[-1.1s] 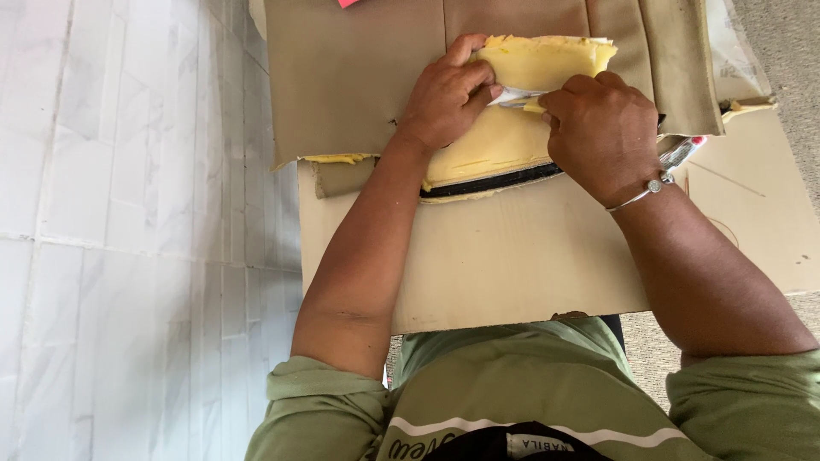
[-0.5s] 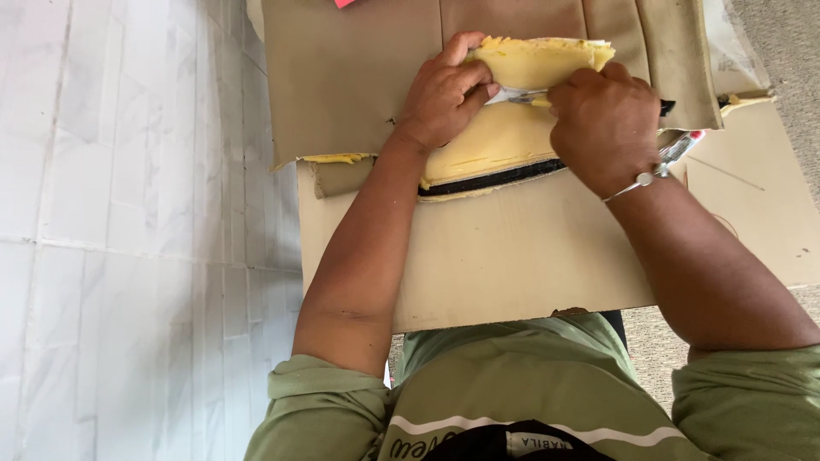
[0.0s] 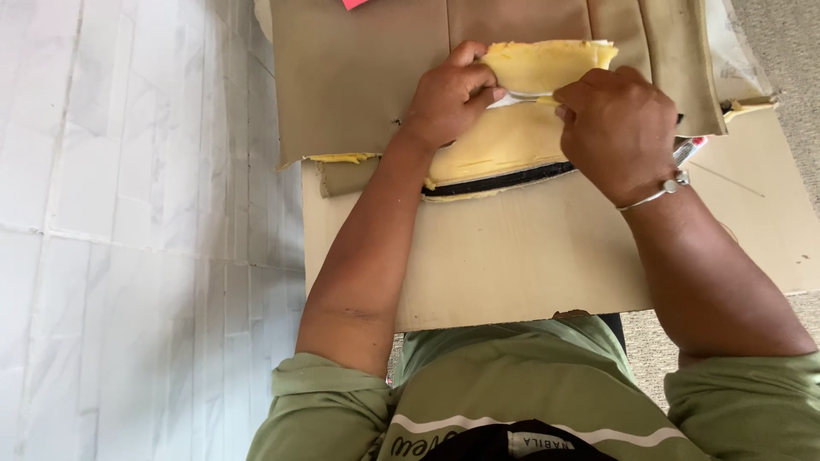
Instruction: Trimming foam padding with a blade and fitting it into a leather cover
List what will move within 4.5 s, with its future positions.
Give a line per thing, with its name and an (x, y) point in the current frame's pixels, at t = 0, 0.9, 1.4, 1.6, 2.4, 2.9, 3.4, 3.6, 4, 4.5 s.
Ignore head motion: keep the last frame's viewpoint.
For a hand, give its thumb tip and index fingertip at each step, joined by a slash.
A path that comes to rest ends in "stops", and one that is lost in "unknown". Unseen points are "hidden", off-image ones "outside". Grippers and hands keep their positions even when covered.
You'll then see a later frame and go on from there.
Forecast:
yellow utility knife: (548, 99) (525, 113) (527, 110) (540, 106) (545, 104) (539, 105) (541, 103) (541, 103) (555, 101) (561, 85)
yellow foam padding piece: (545, 67) (546, 64) (547, 64) (547, 61) (545, 57) (546, 65) (547, 67) (546, 61) (549, 60) (539, 41)
left hand: (501, 91)/(488, 96) (503, 91)/(487, 98) (502, 91)/(488, 99) (501, 87)/(488, 95) (500, 83)/(485, 93) (499, 81)/(498, 86) (503, 82)/(506, 91) (500, 78)/(511, 71) (489, 77)/(505, 74) (472, 60)/(502, 48)
right hand: (571, 115)/(569, 117) (550, 117)/(545, 121) (564, 121)/(552, 122) (568, 114)/(564, 118) (572, 114)/(565, 115) (564, 114)/(559, 115) (561, 114)/(557, 112) (560, 114)/(557, 110) (569, 114)/(572, 111) (578, 94)/(574, 85)

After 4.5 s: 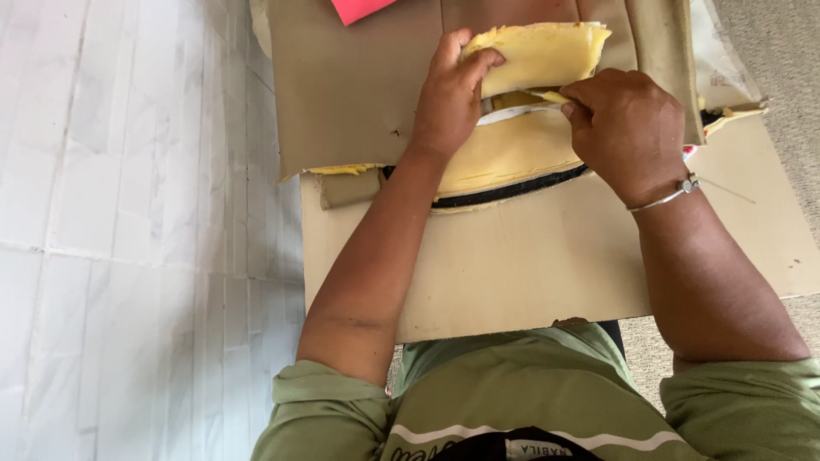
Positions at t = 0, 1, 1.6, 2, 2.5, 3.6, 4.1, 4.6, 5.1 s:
yellow utility knife: (556, 97) (581, 66) (551, 107) (546, 122) (540, 118) (544, 131) (522, 128) (519, 125) (539, 120)
yellow foam padding piece: (534, 55) (532, 72) (541, 62) (542, 69) (544, 67) (543, 75) (543, 71) stops
left hand: (469, 74)/(498, 62) (518, 126)/(508, 115) (508, 96)/(495, 105) (503, 97)/(490, 108) (505, 97)/(496, 106) (499, 116)/(485, 120) (495, 106)/(484, 110) stops
right hand: (573, 106)/(568, 98) (588, 77)/(585, 93) (571, 121)/(563, 113) (574, 128)/(563, 125) (564, 127)/(552, 118) (568, 138)/(581, 155) (546, 136)/(538, 131) (546, 133)/(542, 134) (569, 137)/(565, 141)

